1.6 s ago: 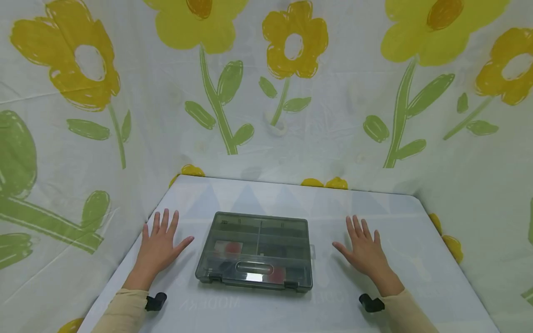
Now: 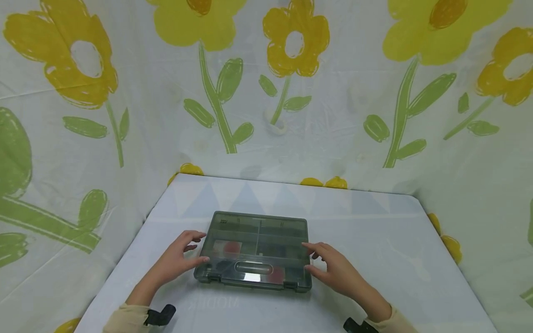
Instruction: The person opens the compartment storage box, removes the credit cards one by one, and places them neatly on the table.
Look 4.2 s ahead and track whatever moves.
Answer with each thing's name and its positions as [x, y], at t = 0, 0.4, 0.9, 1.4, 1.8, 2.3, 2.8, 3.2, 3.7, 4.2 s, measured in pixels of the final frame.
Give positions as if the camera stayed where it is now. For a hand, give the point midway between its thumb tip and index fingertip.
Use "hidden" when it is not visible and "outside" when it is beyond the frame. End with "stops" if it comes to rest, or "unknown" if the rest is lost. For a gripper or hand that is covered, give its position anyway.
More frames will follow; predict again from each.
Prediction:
left hand: [206, 248] [209, 255] [210, 259] stops
right hand: [301, 258] [294, 268] [288, 282] [286, 291] [288, 294] [288, 293] [288, 298] [285, 302] [284, 300] [277, 290]

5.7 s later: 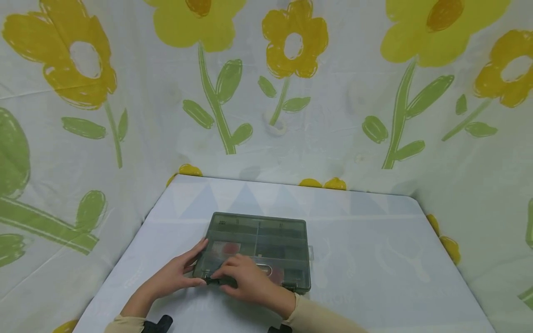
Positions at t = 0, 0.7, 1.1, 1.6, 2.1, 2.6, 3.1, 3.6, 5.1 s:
right hand: [213, 285] [209, 285] [209, 284] [208, 293] [207, 297] [209, 293] [222, 285] [241, 277] [299, 274]

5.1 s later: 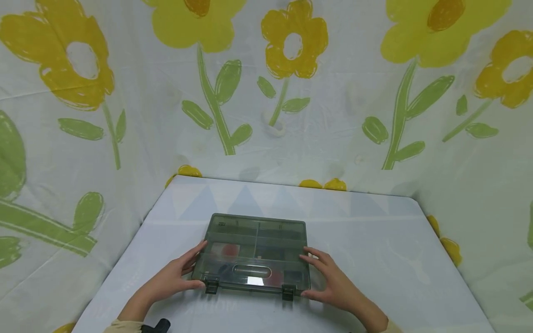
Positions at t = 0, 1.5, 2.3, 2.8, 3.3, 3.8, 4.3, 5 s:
left hand: [203, 262] [199, 250] [195, 219] [197, 201] [200, 188] [206, 179] [208, 178] [211, 190]
right hand: [298, 276] [305, 262] [314, 230] [314, 208] [313, 197] [309, 186] [311, 185] [307, 197]

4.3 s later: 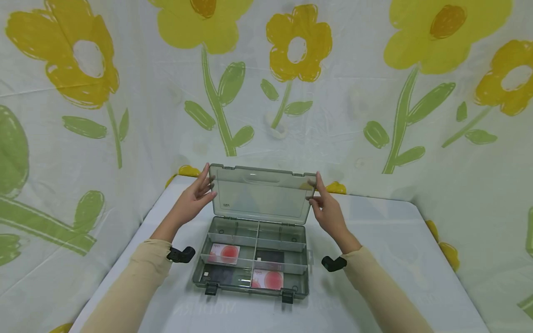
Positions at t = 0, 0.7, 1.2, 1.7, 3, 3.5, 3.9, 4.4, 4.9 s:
left hand: [210, 179] [212, 191] [212, 200] [214, 205] unknown
right hand: [312, 188] [308, 199] [305, 205] [303, 208] [300, 215] [301, 216] [301, 219] [303, 220] [303, 223]

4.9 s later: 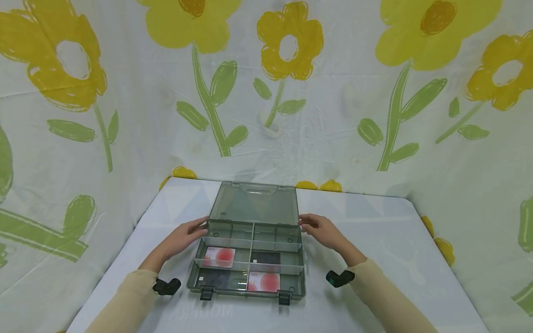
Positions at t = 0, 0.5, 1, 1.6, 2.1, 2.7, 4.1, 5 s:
left hand: [205, 225] [205, 240] [206, 248] stops
right hand: [299, 222] [294, 230] [286, 241] [279, 254] [277, 259] [277, 256] [262, 248] [264, 249]

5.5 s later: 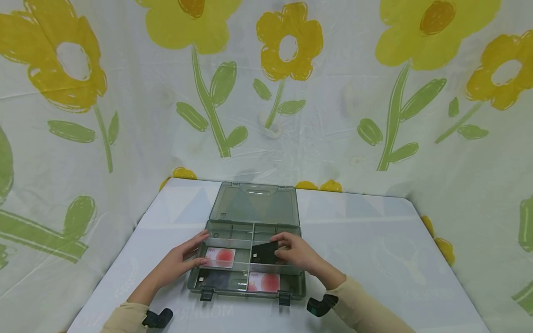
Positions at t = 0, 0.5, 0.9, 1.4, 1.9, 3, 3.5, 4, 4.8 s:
black credit card: [266, 253] [273, 250] [286, 246] [304, 239] [318, 233] [321, 243] stops
right hand: [270, 249] [280, 245] [292, 241] [311, 236] [325, 231] [327, 241] [327, 241] [328, 240] [322, 238]

